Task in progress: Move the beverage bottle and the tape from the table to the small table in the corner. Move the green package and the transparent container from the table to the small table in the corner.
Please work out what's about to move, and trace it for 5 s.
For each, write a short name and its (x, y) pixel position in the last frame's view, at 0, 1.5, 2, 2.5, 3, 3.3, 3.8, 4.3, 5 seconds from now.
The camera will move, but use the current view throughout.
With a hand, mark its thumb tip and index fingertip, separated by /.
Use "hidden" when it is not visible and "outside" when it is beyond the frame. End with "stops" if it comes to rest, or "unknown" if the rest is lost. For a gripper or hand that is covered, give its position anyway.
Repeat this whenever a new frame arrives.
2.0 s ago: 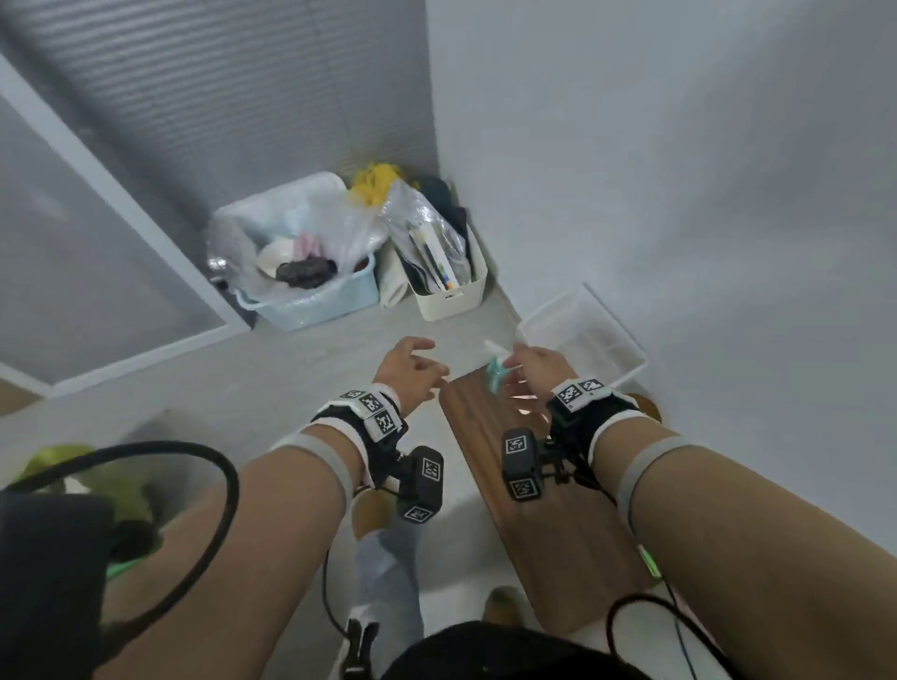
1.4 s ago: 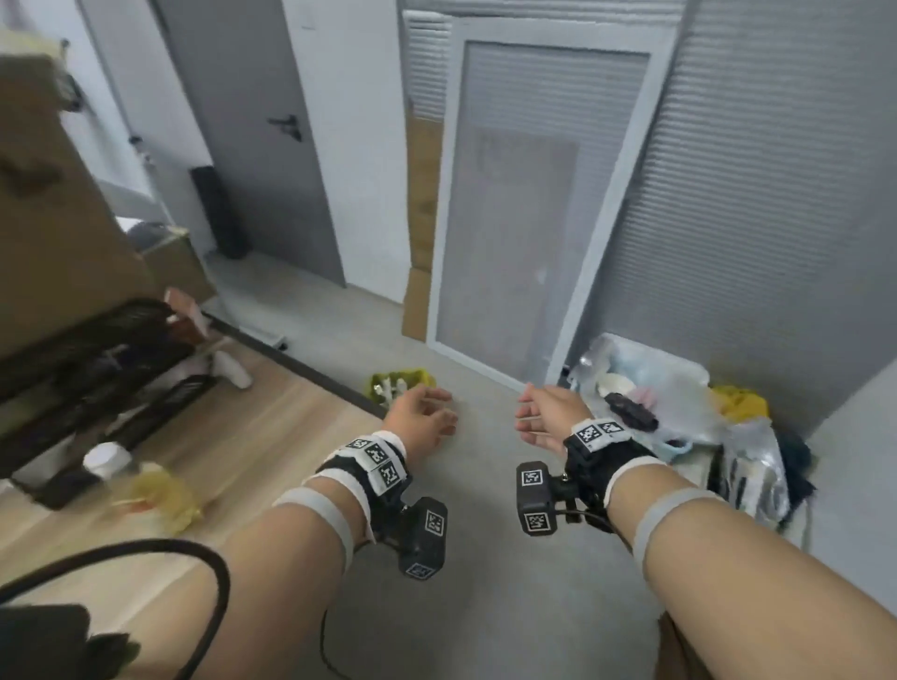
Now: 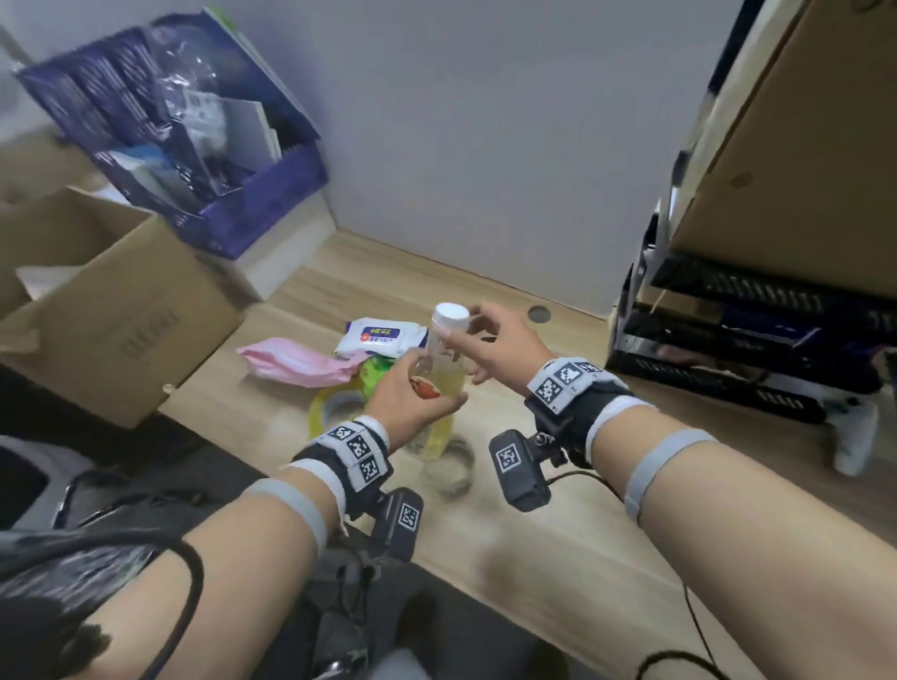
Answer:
yellow beverage bottle with white cap: (444, 365) outside hidden outside outside outside stops
clear tape roll: (448, 467) outside outside outside outside outside stops
left hand: (466, 398)/(443, 364) outside unknown
right hand: (438, 331)/(453, 325) outside outside outside outside outside unknown

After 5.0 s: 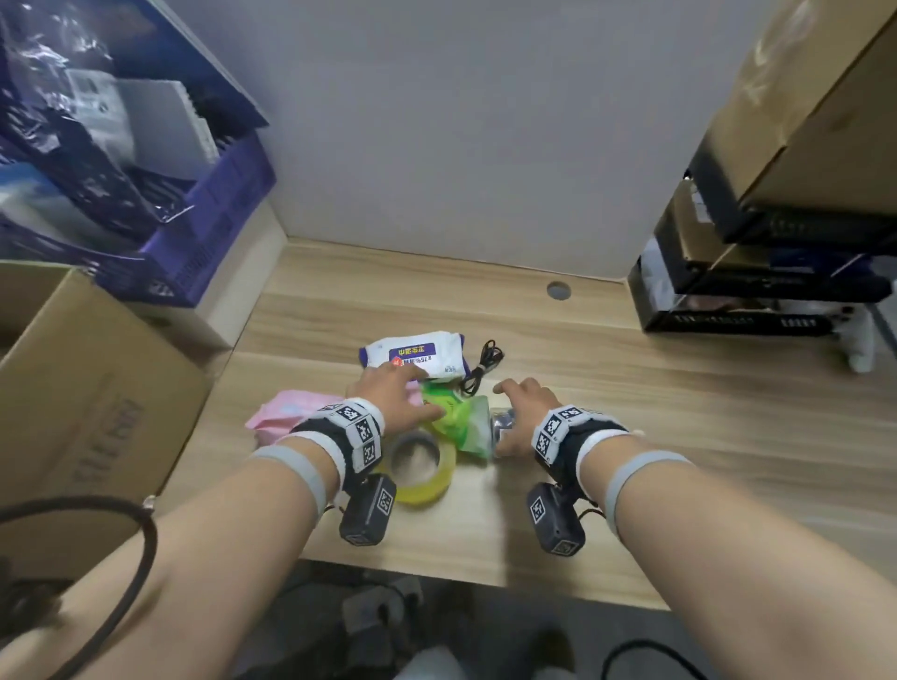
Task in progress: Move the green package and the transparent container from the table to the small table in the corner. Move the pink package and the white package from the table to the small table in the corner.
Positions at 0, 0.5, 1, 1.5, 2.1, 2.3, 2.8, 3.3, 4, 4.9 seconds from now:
green soft package: (460, 418) (470, 425) (724, 452) outside outside outside outside outside stops
small round transparent container: (503, 423) (521, 428) (767, 520) outside outside outside outside hidden hidden hidden
left hand: (447, 411)/(427, 382) (443, 405)/(457, 400) (721, 422)/(718, 416) outside outside outside outside outside outside (424, 444)/(400, 391)
right hand: (496, 448)/(499, 393) (513, 446)/(520, 410) (746, 521)/(807, 522) outside outside outside outside outside outside (503, 411)/(498, 384)

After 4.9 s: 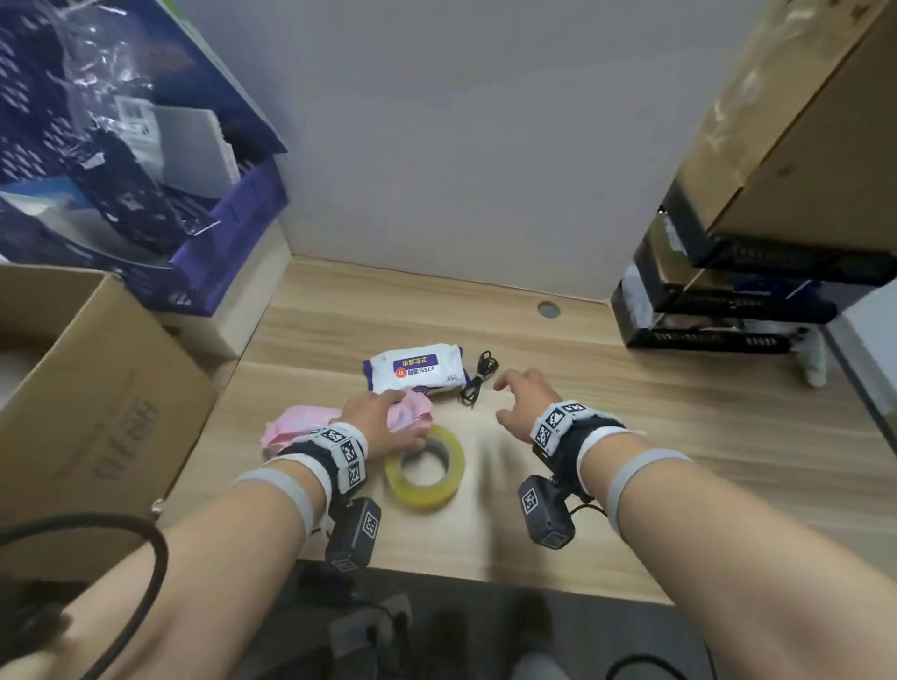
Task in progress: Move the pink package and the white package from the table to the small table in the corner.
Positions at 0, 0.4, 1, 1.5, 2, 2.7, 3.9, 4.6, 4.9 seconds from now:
pink wipes package: (336, 423) (333, 419) (338, 361) (636, 317) outside outside outside hidden hidden
white wipes package with blue label: (416, 369) (416, 369) (406, 345) (676, 332) outside outside outside outside outside
left hand: (431, 445)/(405, 399) (368, 440)/(390, 428) (337, 341)/(333, 362) (637, 270)/(639, 310) outside outside outside outside outside
right hand: (502, 415)/(497, 391) (485, 399)/(472, 361) (421, 367)/(436, 336) (662, 340)/(653, 346) outside outside outside outside outside

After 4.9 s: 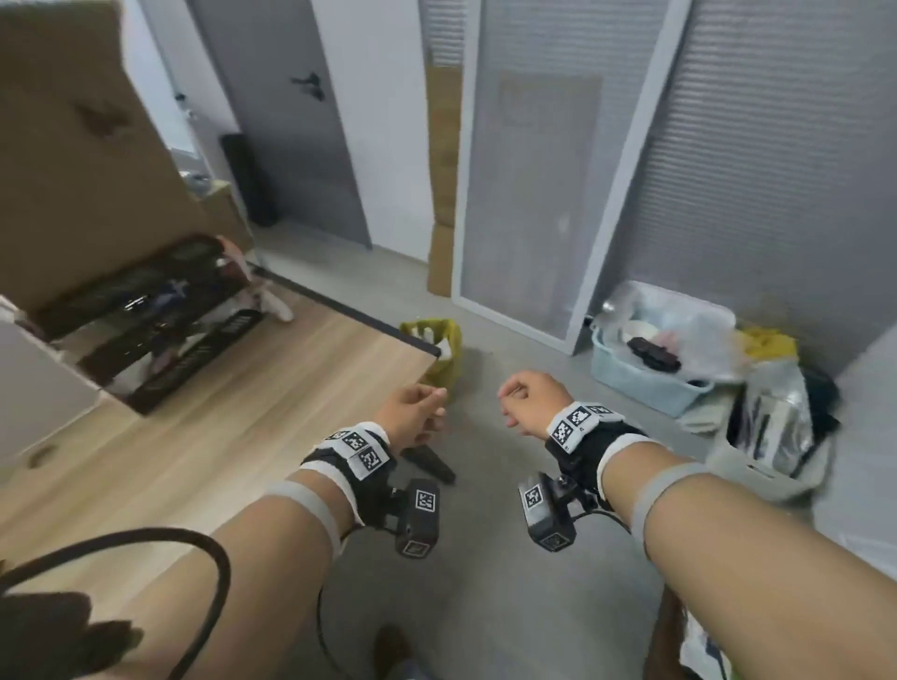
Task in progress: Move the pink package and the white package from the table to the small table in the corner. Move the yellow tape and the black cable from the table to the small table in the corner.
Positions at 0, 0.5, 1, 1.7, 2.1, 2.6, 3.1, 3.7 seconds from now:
yellow tape roll: outside outside outside outside (79, 534) (405, 442) (692, 620) outside
coiled black cable: hidden outside outside (7, 588) (141, 448) (476, 430) outside outside
left hand: (444, 392)/(440, 400) (74, 593)/(69, 594) outside outside (96, 545)/(78, 499) (411, 474)/(424, 410) (693, 660)/(733, 596) outside
right hand: (507, 402)/(499, 403) (177, 510)/(170, 514) (44, 583)/(15, 586) (43, 558)/(8, 569) (147, 454)/(147, 449) (475, 450)/(489, 438) outside outside

